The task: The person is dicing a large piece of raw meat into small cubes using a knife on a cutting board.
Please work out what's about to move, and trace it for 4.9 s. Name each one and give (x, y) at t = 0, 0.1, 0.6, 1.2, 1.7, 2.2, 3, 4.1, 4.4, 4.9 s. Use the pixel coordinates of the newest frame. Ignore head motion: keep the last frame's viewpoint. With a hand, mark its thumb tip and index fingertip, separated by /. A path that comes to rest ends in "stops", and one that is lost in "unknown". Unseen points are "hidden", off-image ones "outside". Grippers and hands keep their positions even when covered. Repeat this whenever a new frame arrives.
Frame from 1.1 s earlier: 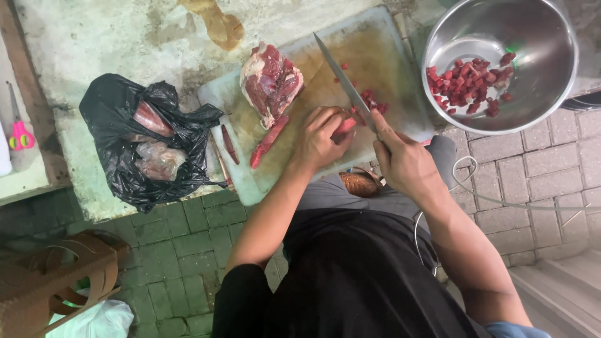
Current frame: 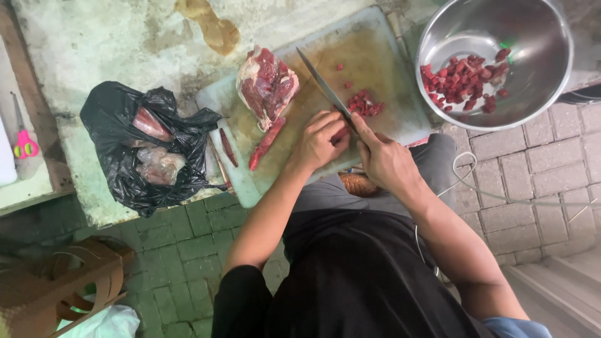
kitchen knife: (339, 104) (345, 103) (359, 120) (346, 104) (351, 107) (365, 139) (346, 119) (332, 101) (351, 100) (359, 135)
short strip of raw meat: (339, 134) (341, 129) (341, 129) (342, 126) (344, 125) (340, 126) (335, 131) (336, 134) (343, 125) (340, 120)
left hand: (349, 131)/(345, 128) (348, 126)/(346, 124) (352, 123)/(349, 120) (353, 121)/(351, 119) (350, 126)/(345, 122) (349, 123)/(347, 119) (344, 130)/(343, 127) (345, 128)/(343, 127) (348, 122)/(345, 123) (342, 121)/(341, 125)
right hand: (361, 144)/(352, 118) (369, 148)/(361, 119) (382, 162)/(372, 135) (372, 150)/(359, 122) (376, 156)/(368, 125) (391, 187)/(380, 155) (374, 161)/(361, 133) (356, 142)/(347, 113) (371, 149)/(365, 117) (387, 178)/(375, 149)

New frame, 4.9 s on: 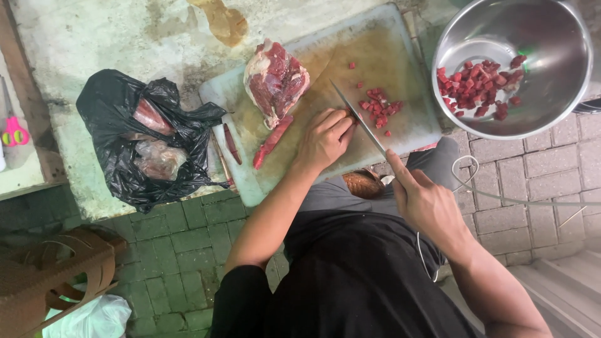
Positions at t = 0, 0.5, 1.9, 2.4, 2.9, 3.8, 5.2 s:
kitchen knife: (372, 137) (355, 111) (377, 110) (446, 175) (422, 162) (379, 124) (420, 144)
small pile of diced meat: (380, 107) (380, 107) (380, 107) (382, 111) (377, 106) (371, 89) (504, 60)
left hand: (354, 121)/(352, 126) (356, 120)/(351, 127) (406, 152)/(410, 135) (378, 117)/(380, 104) (374, 75)/(366, 58) (378, 83)/(374, 67) (368, 121)/(372, 109)
right hand: (398, 182)/(388, 153) (380, 158)/(369, 130) (399, 159)/(418, 155) (467, 233)/(484, 214) (437, 208)/(437, 191) (374, 172)/(381, 156) (420, 208)/(433, 187)

